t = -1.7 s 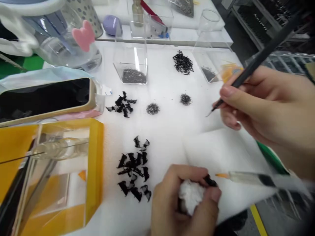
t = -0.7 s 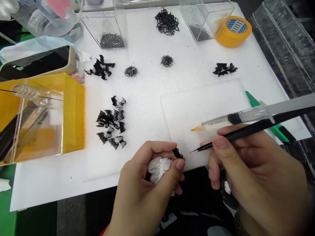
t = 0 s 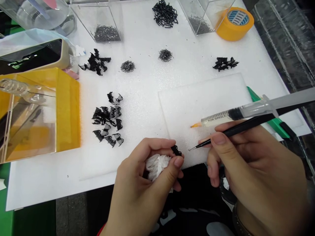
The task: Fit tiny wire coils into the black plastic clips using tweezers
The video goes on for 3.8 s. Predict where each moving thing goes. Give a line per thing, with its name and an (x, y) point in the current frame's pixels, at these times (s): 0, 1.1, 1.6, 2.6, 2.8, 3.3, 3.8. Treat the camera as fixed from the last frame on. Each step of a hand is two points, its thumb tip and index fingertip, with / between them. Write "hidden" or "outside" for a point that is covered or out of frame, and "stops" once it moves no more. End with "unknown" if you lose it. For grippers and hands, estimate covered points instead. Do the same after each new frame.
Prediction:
black tweezers: (251, 123) (242, 136) (240, 136) (235, 136) (233, 134) hidden hidden
crumpled white tissue: (157, 166) (159, 166) (159, 166) (158, 167) (157, 166) (163, 198) hidden
black plastic clip: (176, 151) (179, 154) (180, 155) (178, 155) (178, 154) (142, 126) (104, 97)
tiny wire coil: (190, 150) (183, 154) hidden hidden hidden hidden hidden
left hand: (183, 159)/(177, 148) (182, 160)/(185, 150) (181, 164)/(184, 152) (182, 165)/(180, 155) (182, 164)/(180, 153) (167, 160)/(162, 148) (99, 105)/(108, 104)
right hand: (215, 134)/(216, 136) (211, 144)/(212, 143) (213, 144)/(211, 141) (213, 143)/(212, 139) (214, 141)/(210, 137) unknown

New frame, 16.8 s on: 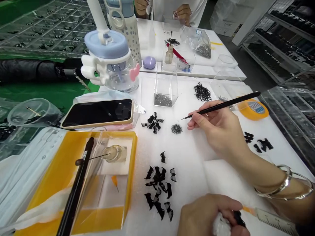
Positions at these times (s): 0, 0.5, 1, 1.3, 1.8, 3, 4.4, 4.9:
black tweezers: (222, 105) (216, 107) (291, 165) (308, 189) (282, 149) (278, 148) (268, 157) (267, 157)
crumpled white tissue: hidden hidden (219, 225) (217, 221) (217, 216) (217, 216) (217, 213) (217, 213)
black plastic clip: hidden hidden (234, 211) (230, 204) (230, 201) stops
tiny wire coil: hidden hidden (219, 157) (227, 171) (229, 172) (232, 175) (238, 199) hidden
right hand: (191, 114)/(200, 111) (187, 116)/(196, 113) (254, 164)/(262, 165) (260, 184)/(269, 191) (245, 163)/(250, 159) (248, 163)/(252, 158) (249, 184)/(249, 174) (249, 182)/(248, 174)

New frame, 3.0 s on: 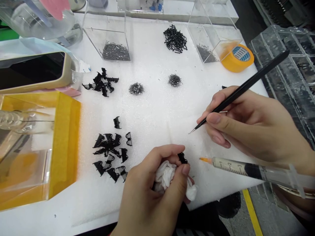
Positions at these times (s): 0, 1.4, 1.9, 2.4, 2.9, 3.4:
black tweezers: (241, 90) (226, 102) stops
tiny wire coil: (189, 134) (188, 156) hidden hidden hidden hidden
left hand: (189, 164)/(188, 154) (191, 162)/(185, 157) (192, 165)/(188, 160) (191, 163)/(187, 158) (195, 150)/(183, 143) (193, 164)/(189, 158)
right hand: (206, 117)/(213, 110) (201, 139)/(203, 128) (201, 137)/(203, 128) unknown

